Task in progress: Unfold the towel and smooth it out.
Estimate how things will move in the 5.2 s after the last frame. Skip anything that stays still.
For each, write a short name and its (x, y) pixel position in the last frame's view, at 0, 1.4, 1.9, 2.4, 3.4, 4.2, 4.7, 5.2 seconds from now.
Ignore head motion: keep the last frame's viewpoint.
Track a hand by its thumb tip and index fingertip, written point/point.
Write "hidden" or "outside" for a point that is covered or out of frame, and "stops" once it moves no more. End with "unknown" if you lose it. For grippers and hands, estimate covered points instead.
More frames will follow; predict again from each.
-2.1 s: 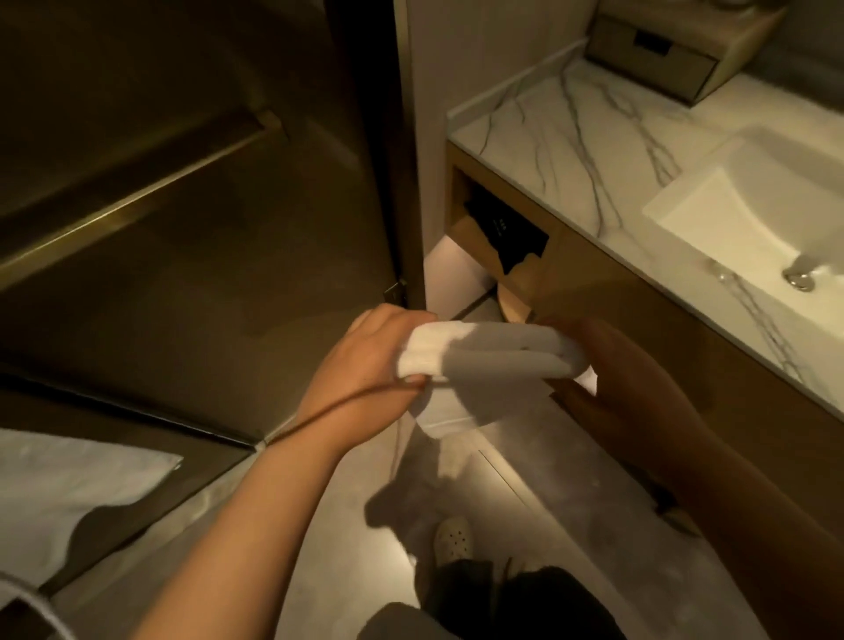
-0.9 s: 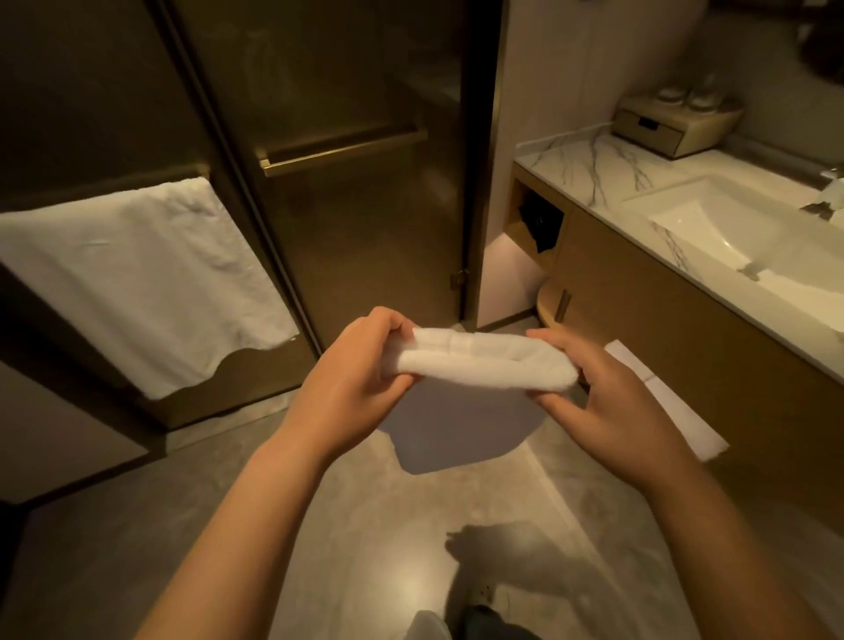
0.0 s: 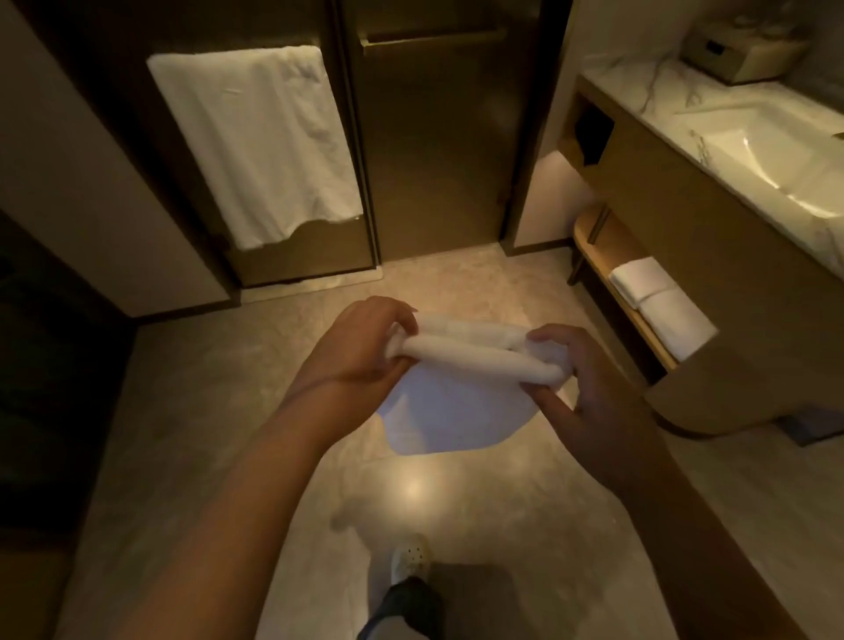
white towel: (468, 381) (400, 620) (388, 592) (311, 572) (375, 537) (380, 511) (383, 538) (341, 575)
left hand: (413, 356)/(415, 333) (318, 499)/(317, 464) (346, 485)/(302, 440) (300, 456)/(265, 379) (345, 430)/(336, 391) (327, 458)/(326, 408) (342, 473)/(333, 433) (363, 442)/(348, 428)
right hand: (519, 377)/(525, 337) (487, 552)/(498, 533) (473, 508)/(487, 483) (357, 437)/(365, 414) (421, 408)/(412, 371) (452, 389)/(444, 357) (416, 410)/(411, 378) (367, 462)/(370, 436)

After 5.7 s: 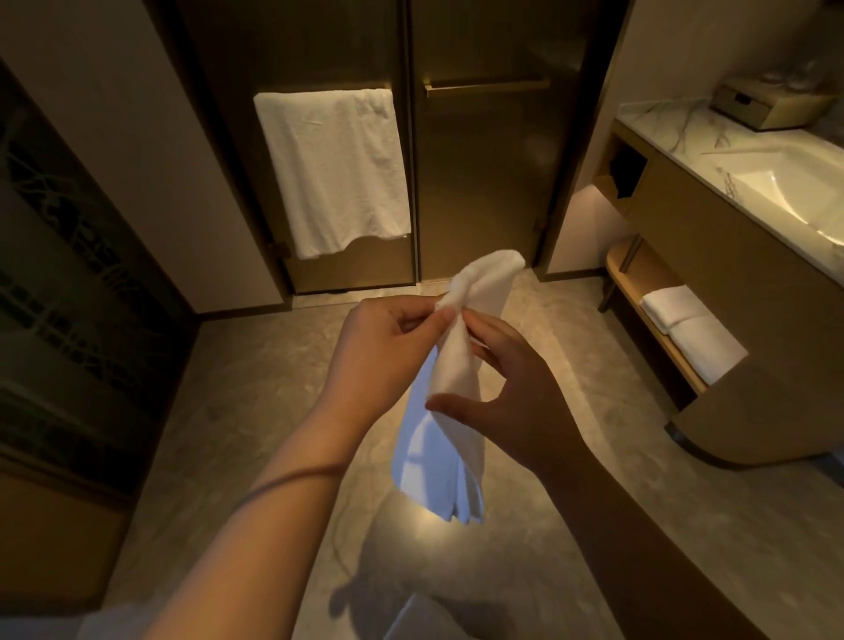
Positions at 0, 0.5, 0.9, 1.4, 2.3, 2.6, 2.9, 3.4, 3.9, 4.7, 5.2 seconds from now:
white towel: (446, 393) (451, 404) (452, 408) (482, 422) (443, 444) (455, 448) (490, 429) (499, 416) (503, 428) (508, 400) (505, 433)
left hand: (450, 307)/(463, 302) (457, 306)/(470, 298) (439, 306)/(456, 308) (409, 299)/(425, 302) (461, 324)/(475, 325) (459, 328)/(468, 317) (479, 323)/(487, 326) (482, 345)/(490, 343) (484, 325)/(488, 333) (463, 331)/(470, 332) (501, 332)/(511, 325)
right hand: (425, 394)/(458, 310) (442, 368)/(462, 312) (478, 350)/(467, 319) (552, 341)/(551, 328) (477, 346)/(475, 322) (479, 336)/(477, 326) (518, 316)/(519, 297) (568, 280)/(559, 270) (582, 313)/(583, 277) (600, 287)/(588, 273) (531, 327)/(520, 324)

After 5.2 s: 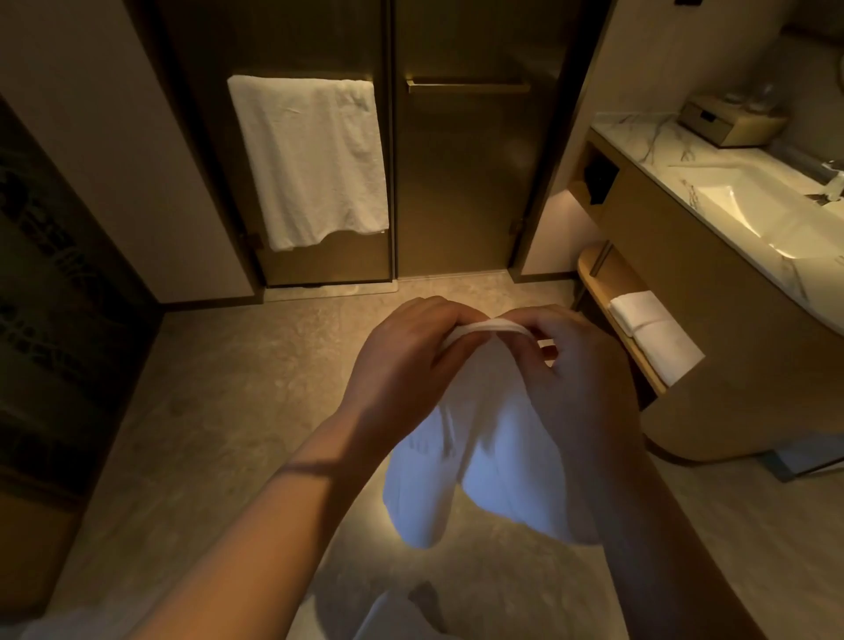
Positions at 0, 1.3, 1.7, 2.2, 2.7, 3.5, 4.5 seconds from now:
white towel: (477, 429) (468, 429) (431, 433) (431, 438) (443, 446) (437, 424) (465, 428)
left hand: (477, 328)/(486, 321) (445, 310)/(461, 291) (451, 323)/(456, 311) (444, 318)/(459, 319) (462, 329)/(474, 299) (418, 298)/(422, 305) (340, 287)/(341, 288)
right hand: (506, 324)/(496, 321) (506, 314)/(505, 281) (467, 337)/(467, 317) (476, 312)/(482, 305) (468, 324)/(474, 312) (494, 306)/(495, 299) (616, 334)/(607, 319)

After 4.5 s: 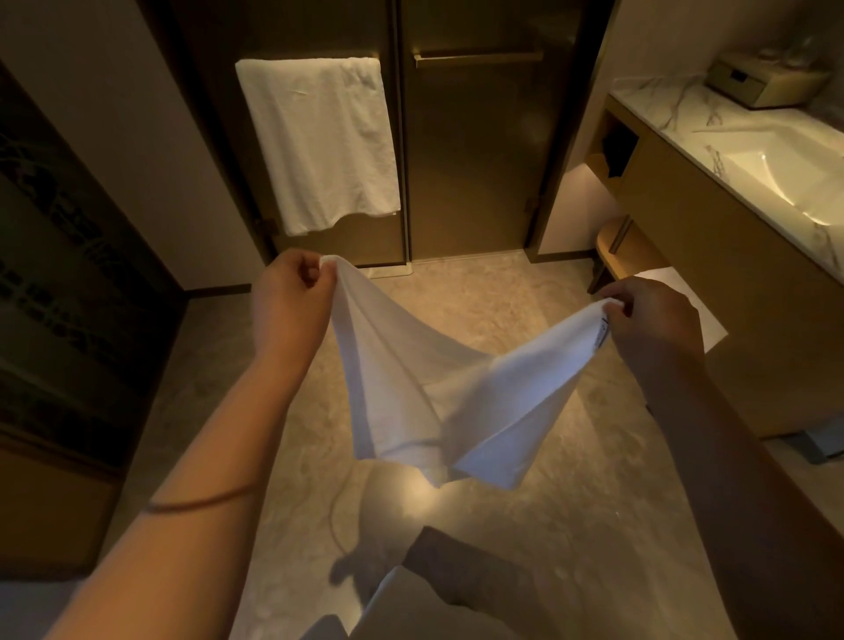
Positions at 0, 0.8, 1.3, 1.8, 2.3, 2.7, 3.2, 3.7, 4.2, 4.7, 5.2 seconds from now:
white towel: (455, 396) (509, 401) (512, 375) (516, 351) (489, 325) (494, 311) (552, 264) (563, 213) (526, 184) (533, 157) (519, 154)
left hand: (327, 257)/(330, 259) (393, 267)/(393, 272) (396, 238)/(393, 243) (403, 235)/(400, 242) (426, 232)/(426, 242) (446, 229)/(445, 236) (511, 195)/(510, 198) (514, 176)/(513, 180) (497, 141)/(497, 147) (494, 131)/(494, 135) (482, 133)/(482, 135)
right hand: (611, 301)/(603, 287) (650, 328)/(644, 320) (679, 327)/(673, 330) (656, 314)/(648, 316) (588, 285)/(587, 281) (579, 265)/(576, 266) (613, 220)/(606, 223) (599, 187)/(592, 191) (569, 154)/(563, 158) (561, 139)/(557, 142) (541, 148)/(544, 144)

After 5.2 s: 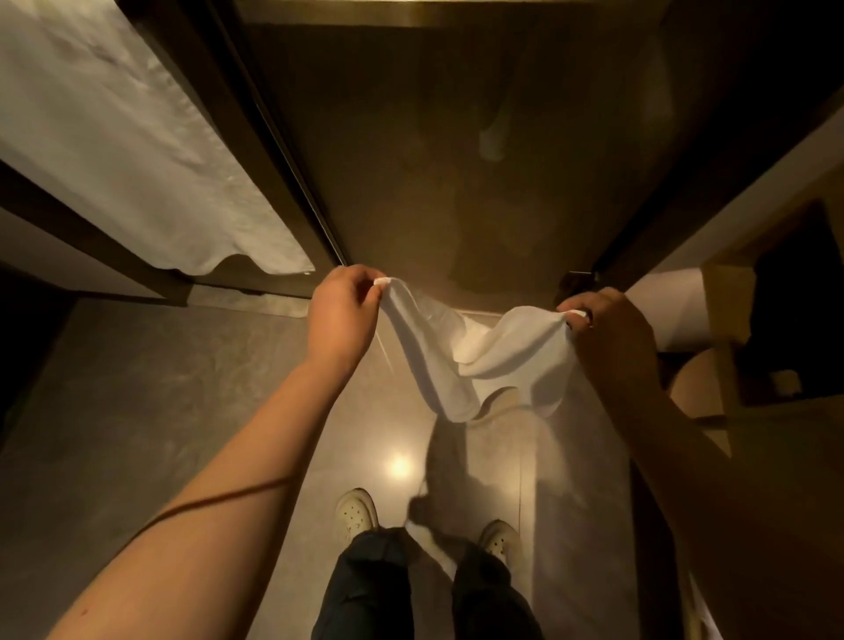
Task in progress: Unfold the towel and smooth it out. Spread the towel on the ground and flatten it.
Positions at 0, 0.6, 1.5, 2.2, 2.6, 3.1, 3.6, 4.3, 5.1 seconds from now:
white towel: (472, 355) (434, 370) (432, 386) (436, 392) (440, 390) (440, 393) (447, 385) stops
left hand: (380, 279)/(385, 279) (393, 345)/(395, 346) (405, 391)/(405, 391) (430, 390)/(433, 376) (432, 395)/(433, 380) (426, 399)/(428, 385) (406, 411)/(412, 399) (419, 403)/(415, 383) (398, 392)/(401, 387)
right hand: (549, 338)/(563, 322) (484, 354)/(479, 353) (458, 404)/(457, 403) (450, 394)/(454, 379) (452, 397)/(455, 382) (465, 393)/(462, 389) (481, 395)/(474, 392) (460, 393)/(462, 386) (463, 390)/(463, 386)

